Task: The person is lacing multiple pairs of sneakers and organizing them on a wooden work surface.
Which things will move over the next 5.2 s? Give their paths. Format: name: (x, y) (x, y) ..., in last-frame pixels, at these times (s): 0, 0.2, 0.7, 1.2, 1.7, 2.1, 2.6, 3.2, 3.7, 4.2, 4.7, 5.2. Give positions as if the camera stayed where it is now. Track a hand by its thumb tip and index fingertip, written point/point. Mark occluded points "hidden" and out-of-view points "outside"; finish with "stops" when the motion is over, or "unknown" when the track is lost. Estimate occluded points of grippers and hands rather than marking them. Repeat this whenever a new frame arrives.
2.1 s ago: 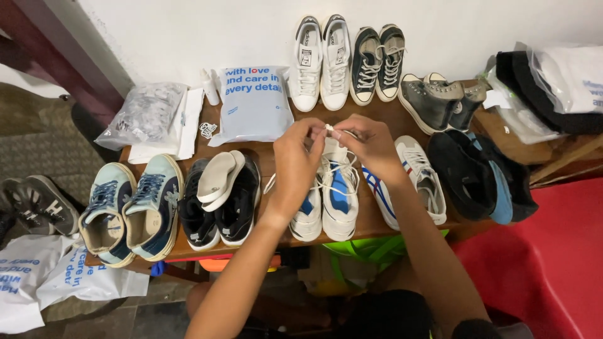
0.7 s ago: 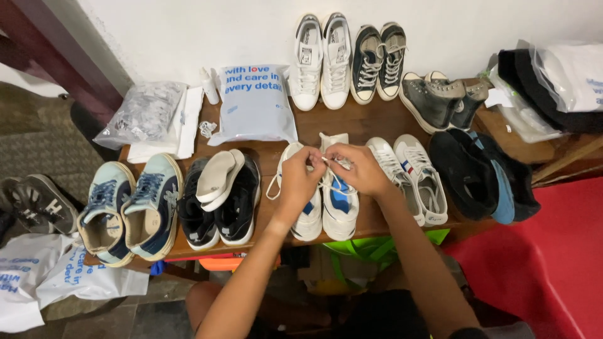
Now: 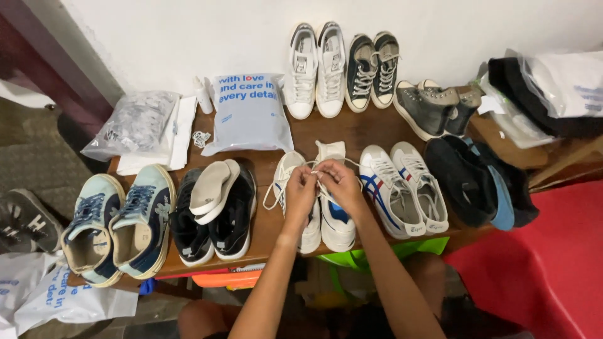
white shoelace: (316, 172) (314, 172) (314, 171) (323, 169) (353, 158) (390, 144) (353, 181) (360, 185) (387, 160) (322, 211) (318, 216) (325, 240)
left hand: (314, 175)/(314, 173) (312, 174)/(312, 174) (308, 173)/(309, 175) (305, 174)/(305, 173) (272, 174)/(268, 173) (262, 181)/(258, 180) (274, 172)/(287, 172) (281, 201)/(292, 197) (282, 200)/(299, 196) (323, 223)/(334, 231) (309, 216)/(323, 223) (302, 218)/(313, 209)
right hand: (318, 173)/(315, 167) (319, 172)/(316, 167) (318, 174)/(315, 168) (348, 166)/(341, 165) (449, 135)/(448, 141) (550, 95)/(547, 91) (415, 169)/(415, 145) (361, 156)/(356, 150) (430, 83)/(422, 95) (321, 196)/(317, 208) (323, 203)/(317, 213) (327, 218)/(321, 223)

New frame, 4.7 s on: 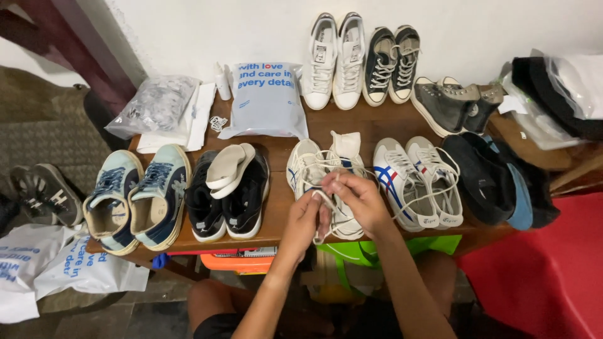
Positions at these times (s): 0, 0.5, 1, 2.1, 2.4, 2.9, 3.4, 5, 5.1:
white shoelace: (326, 196) (332, 220) (319, 207) (321, 189) (323, 193) (322, 184) (276, 175) (374, 110) (359, 108)
left hand: (318, 196)/(331, 203) (311, 196)/(322, 188) (297, 200)/(303, 183) (326, 187)/(322, 177) (328, 189)/(325, 179) (324, 181)/(322, 177) (187, 147)/(195, 144) (150, 94)/(145, 88) (264, 101)/(271, 99)
right hand: (332, 182)/(325, 192) (335, 199)/(329, 204) (317, 200)/(310, 211) (329, 189)/(327, 183) (329, 189)/(324, 186) (326, 189)/(324, 177) (357, 194)/(347, 203) (406, 93)/(405, 109) (373, 94)/(373, 109)

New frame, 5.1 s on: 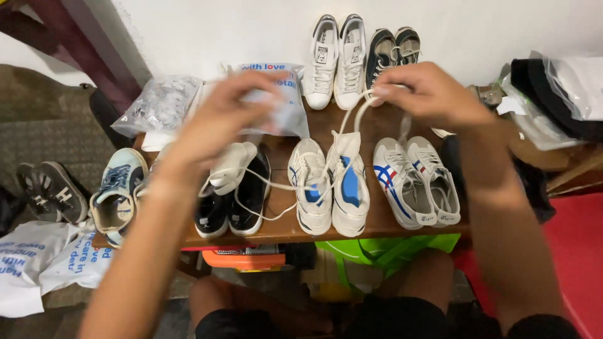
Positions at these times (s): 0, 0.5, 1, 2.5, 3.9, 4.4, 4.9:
white shoelace: (363, 105) (334, 104) (318, 108) (330, 112) (382, 118) (388, 116) (392, 114)
left hand: (272, 97)/(279, 95) (291, 96)/(299, 95) (241, 78)/(245, 80) (315, 92)/(311, 82) (152, 73)/(151, 73) (250, 125)/(247, 118) (313, 205)/(314, 201)
right hand: (377, 92)/(377, 107) (383, 115)/(380, 134) (413, 137)/(412, 155) (349, 100)/(347, 92) (478, 15)/(482, 16) unknown

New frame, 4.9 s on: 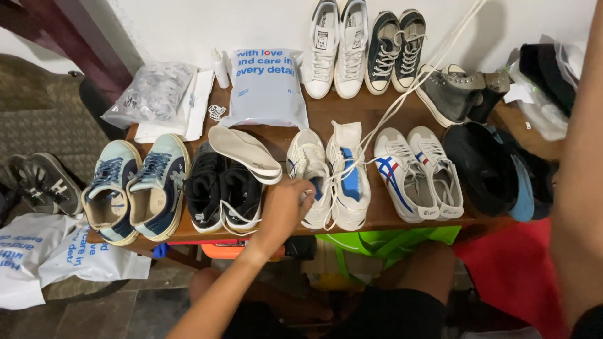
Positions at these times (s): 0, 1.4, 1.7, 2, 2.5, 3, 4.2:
white shoelace: (396, 105) hidden (362, 44) (379, 78) (350, 93) (355, 51) (335, 171)
left hand: (314, 200)/(315, 196) (348, 52)/(322, 16) (330, 56)/(331, 85) (309, 76)/(306, 100) (339, 72)/(338, 96) (319, 97)/(328, 106) (322, 170)/(339, 180)

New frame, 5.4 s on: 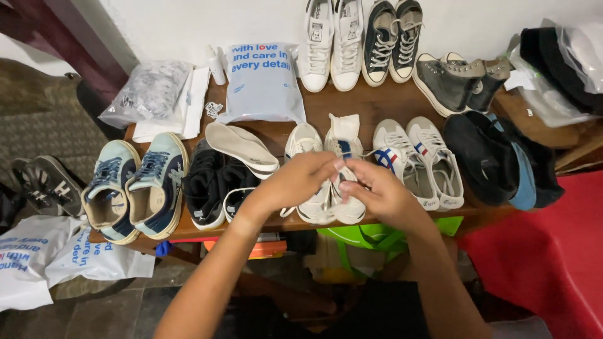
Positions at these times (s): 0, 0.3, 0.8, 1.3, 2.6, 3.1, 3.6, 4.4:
white shoelace: (341, 174) (352, 145) (378, 171) (379, 175) (327, 199) (395, 58) (401, 45) (355, 180)
left hand: (342, 163)/(338, 180) (336, 147)/(347, 160) (382, 189)/(385, 199) (373, 198)/(376, 195) (321, 146)/(323, 135) (319, 130)/(319, 154) (280, 113)/(288, 130) (335, 166)/(336, 154)
right hand: (342, 187)/(337, 172) (362, 145)/(350, 146) (386, 147)/(375, 169) (370, 181)/(356, 187) (335, 219)/(324, 213) (446, 21)/(406, 18) (389, 15)/(385, 27) (348, 151)/(344, 158)

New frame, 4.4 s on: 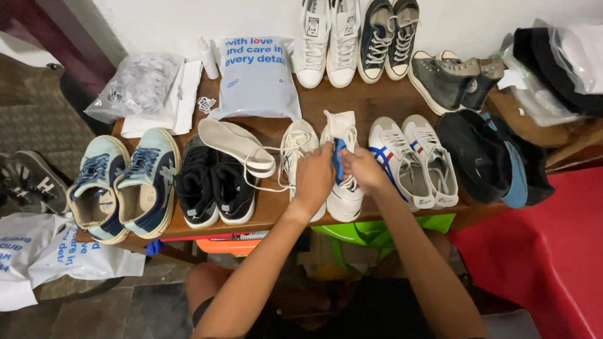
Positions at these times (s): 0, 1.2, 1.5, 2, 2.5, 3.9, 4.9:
white shoelace: (349, 179) (339, 165) (339, 168) (338, 173) (338, 173) hidden hidden
off-white insole: (236, 144) (236, 144) (236, 144) (224, 145) (238, 144) (258, 68) (347, 150)
off-white insole: (248, 167) (248, 167) (248, 167) (248, 167) (251, 162) (215, 144) (216, 145)
left hand: (330, 165)/(330, 153) (334, 166)/(338, 161) (339, 168)/(341, 164) (319, 204)/(322, 200) (230, 131)/(198, 121) (198, 145)/(195, 136) (292, 175)/(299, 164)
right hand: (342, 150)/(338, 157) (346, 180)/(352, 173) (291, 143)/(290, 128) (247, 155)/(247, 141) (255, 181)/(261, 164) (272, 70)/(279, 58) (328, 202)/(348, 170)

